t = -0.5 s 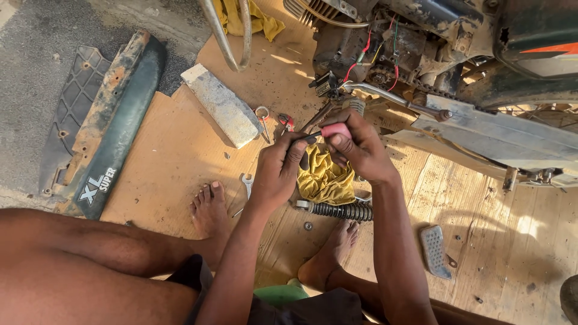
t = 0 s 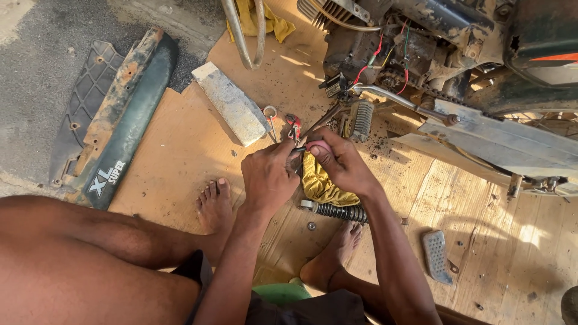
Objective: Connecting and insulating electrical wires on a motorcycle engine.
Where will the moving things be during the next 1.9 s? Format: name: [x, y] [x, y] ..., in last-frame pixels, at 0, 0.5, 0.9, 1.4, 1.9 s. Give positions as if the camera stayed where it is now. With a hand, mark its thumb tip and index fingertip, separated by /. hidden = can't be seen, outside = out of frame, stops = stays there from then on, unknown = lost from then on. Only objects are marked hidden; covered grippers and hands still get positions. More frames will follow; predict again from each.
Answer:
pink tool with black cord: [317, 146] [314, 148] [307, 139] [302, 128] [291, 84]
left hand: [289, 166]/[292, 145] [289, 161]/[292, 145] [285, 150]/[291, 140] [272, 140]/[272, 133] outside
right hand: [311, 149]/[309, 150] [304, 150]/[302, 148] [312, 137]/[306, 143] [307, 133]/[312, 123] [298, 90]/[296, 80]

